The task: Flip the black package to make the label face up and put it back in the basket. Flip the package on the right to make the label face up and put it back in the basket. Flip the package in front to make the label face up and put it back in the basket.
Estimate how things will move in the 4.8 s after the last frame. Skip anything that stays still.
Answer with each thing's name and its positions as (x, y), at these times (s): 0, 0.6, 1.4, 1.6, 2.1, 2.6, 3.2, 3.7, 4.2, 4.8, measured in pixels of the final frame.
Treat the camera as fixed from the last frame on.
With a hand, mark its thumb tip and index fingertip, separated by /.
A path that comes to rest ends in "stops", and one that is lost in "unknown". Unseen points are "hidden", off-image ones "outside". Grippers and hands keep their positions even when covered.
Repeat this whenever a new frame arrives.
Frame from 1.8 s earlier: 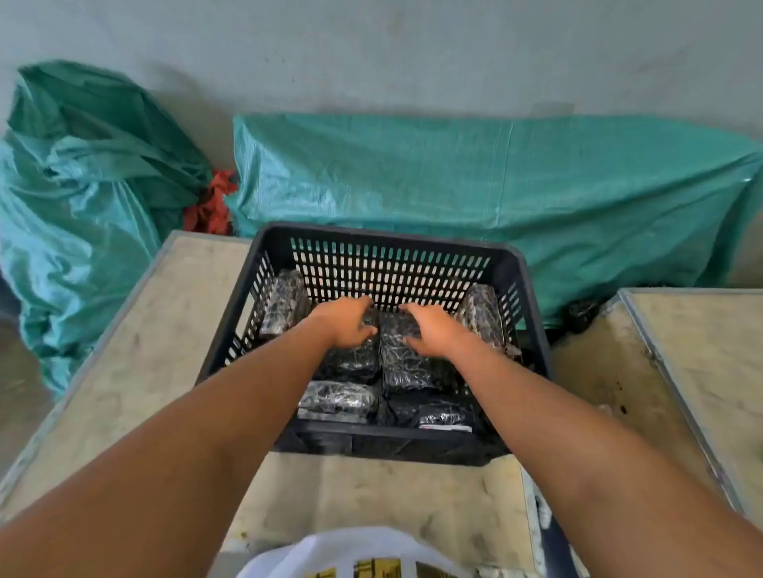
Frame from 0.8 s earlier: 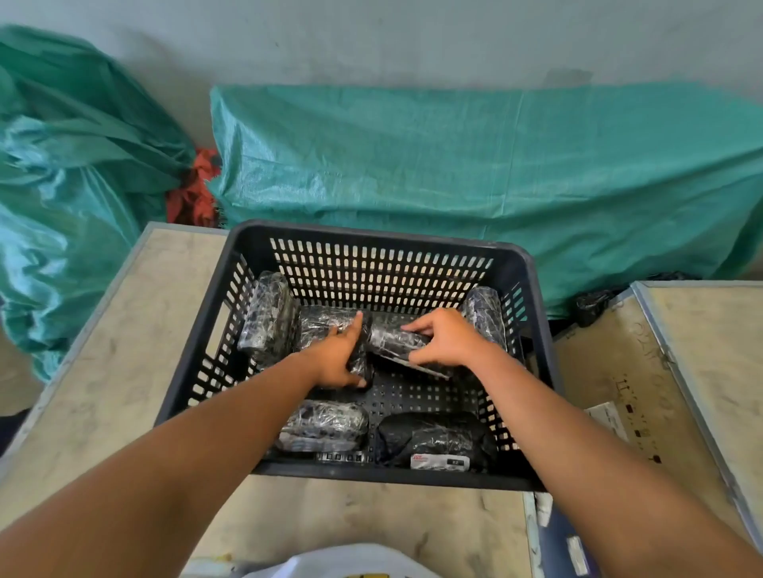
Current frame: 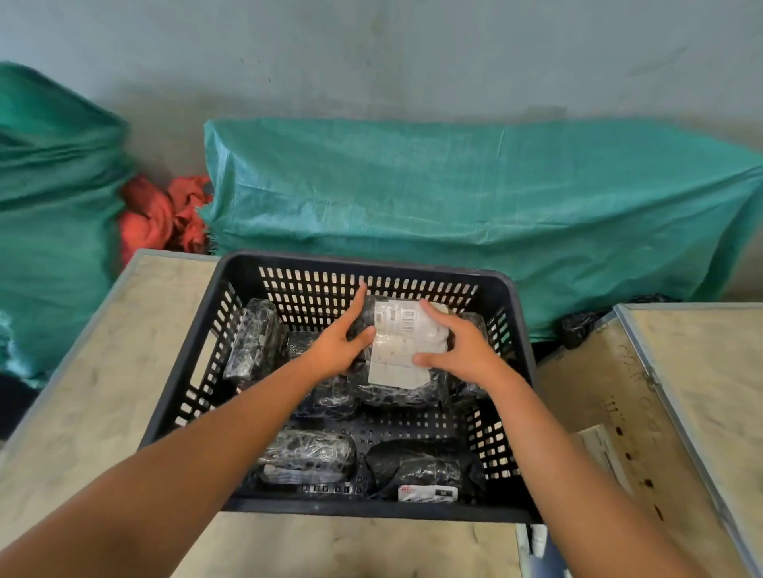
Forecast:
black plastic-wrapped package with white label: (401, 350) (400, 365) (407, 386) (407, 386) (407, 386) (407, 386) (407, 386) (407, 386) hidden hidden
black plastic-wrapped package with white label: (471, 340) (471, 340) (452, 346) (455, 348) (454, 317) (421, 317) (408, 355) (409, 362) (419, 388) (419, 388)
matte black package with long white label: (423, 472) (423, 472) (423, 472) (423, 472) (423, 472) (423, 472) (423, 472) (423, 472) (423, 472) (435, 451)
left hand: (378, 329)/(368, 283) (377, 404)/(385, 354) (377, 402)/(385, 356) (397, 400)/(390, 345) (438, 367)/(430, 294) (390, 321)/(396, 267) (385, 364)/(389, 324) (388, 377)/(387, 331) (392, 446)/(404, 411) (405, 464)/(415, 372)
right hand: (412, 364)/(421, 303) (424, 387)/(409, 344) (430, 365)/(452, 317) (443, 359)/(459, 313) (456, 288)/(479, 263) (427, 351)/(453, 287) (410, 389)/(436, 325) (417, 382)/(433, 336) (446, 489)/(421, 443) (456, 429)/(442, 398)

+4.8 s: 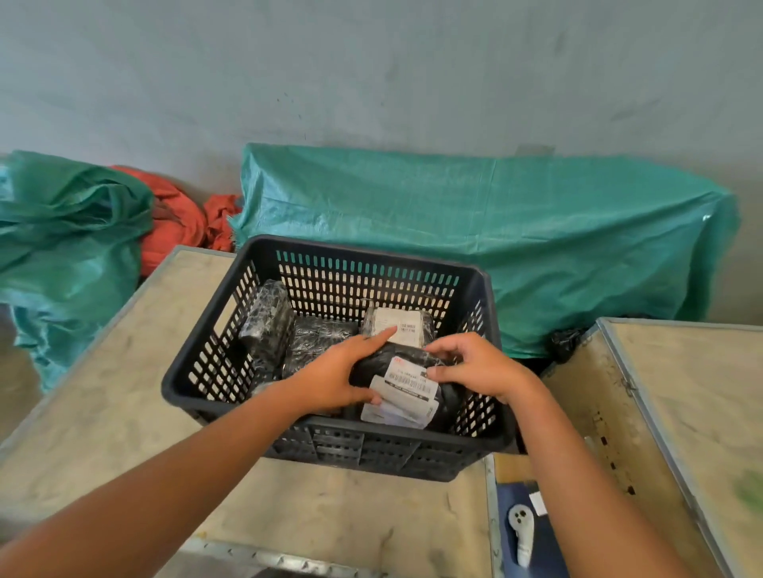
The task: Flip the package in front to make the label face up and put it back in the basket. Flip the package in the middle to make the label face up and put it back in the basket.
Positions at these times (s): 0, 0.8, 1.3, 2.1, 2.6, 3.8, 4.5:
matte black package with long white label: (405, 386) (395, 338) (401, 327) (394, 327) (388, 324) stops
black plastic-wrapped package with white label: (317, 344) (317, 344) (317, 344) (317, 344) (317, 344) (302, 314) (289, 274)
left hand: (381, 400)/(394, 325) (379, 302)/(392, 267) (392, 312)/(388, 271) (372, 303)/(363, 270) (250, 314)/(257, 281) (231, 302)/(238, 274) (279, 273)/(285, 241)
right hand: (426, 375)/(417, 353) (413, 340)/(425, 285) (417, 321)/(421, 283) (383, 304)/(389, 276) (313, 374)/(308, 333) (330, 306)/(316, 281) (332, 264)/(349, 232)

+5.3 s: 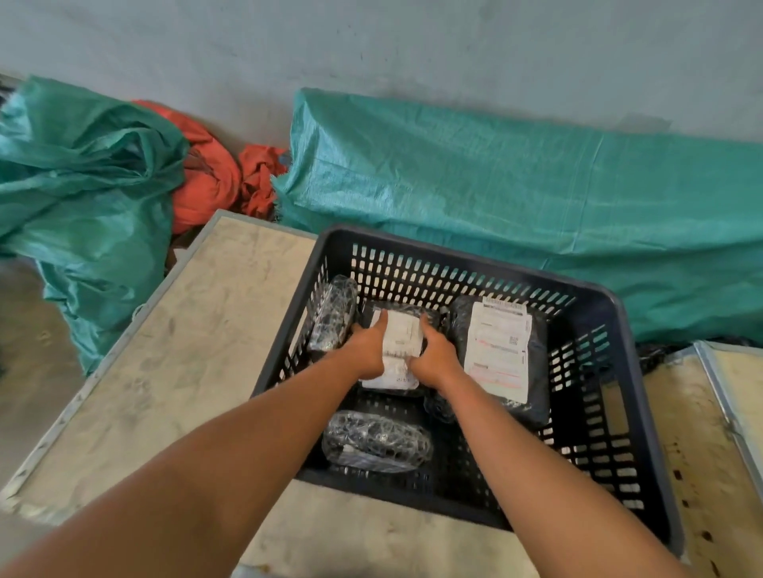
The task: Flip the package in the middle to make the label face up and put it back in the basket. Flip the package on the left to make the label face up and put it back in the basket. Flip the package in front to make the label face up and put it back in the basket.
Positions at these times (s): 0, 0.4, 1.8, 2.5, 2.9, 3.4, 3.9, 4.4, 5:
black plastic-wrapped package with white label: (397, 348) (397, 352) (383, 385) (383, 385) (383, 385) (383, 385) (383, 385) (383, 385) hidden
black plastic-wrapped package with white label: (334, 316) (334, 316) (340, 338) (371, 350) (381, 330) (401, 344) (404, 344) (416, 398) (416, 398)
black plastic-wrapped package with white label: (377, 441) (377, 441) (377, 441) (377, 441) (377, 441) (377, 441) (377, 441) (377, 441) (388, 422)
left hand: (383, 357)/(369, 304) (374, 366)/(377, 332) (306, 321)/(303, 276) (373, 316)/(383, 300) (377, 306)/(384, 292) (383, 331)/(383, 290) (383, 344)/(383, 298) (388, 376)/(393, 349) (364, 438)/(385, 382)
right hand: (408, 363)/(424, 317) (406, 374)/(412, 353) (358, 334)/(367, 294) (456, 305)/(426, 269) (415, 330)/(448, 278) (408, 351)/(438, 298) (403, 361)/(430, 310) (421, 400)/(415, 373) (416, 433)/(398, 398)

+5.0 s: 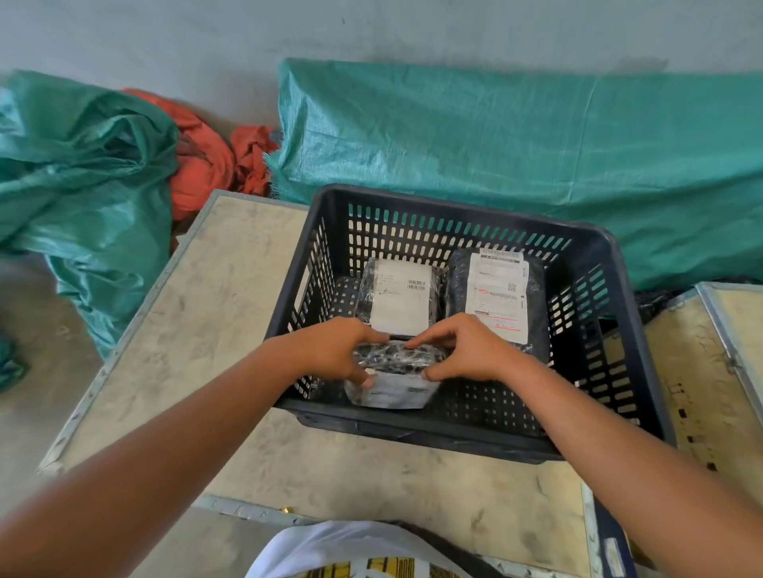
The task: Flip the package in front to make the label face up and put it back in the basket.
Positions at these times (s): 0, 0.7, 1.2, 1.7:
black plastic-wrapped package with white label: (395, 372) (419, 274) (409, 272) (402, 288)
left hand: (372, 384)/(389, 334) (377, 270)/(390, 206) (378, 268)/(384, 218) (379, 290)/(382, 245)
right hand: (420, 374)/(402, 345) (478, 241)/(476, 222) (427, 284)/(446, 228) (419, 299)/(431, 261)

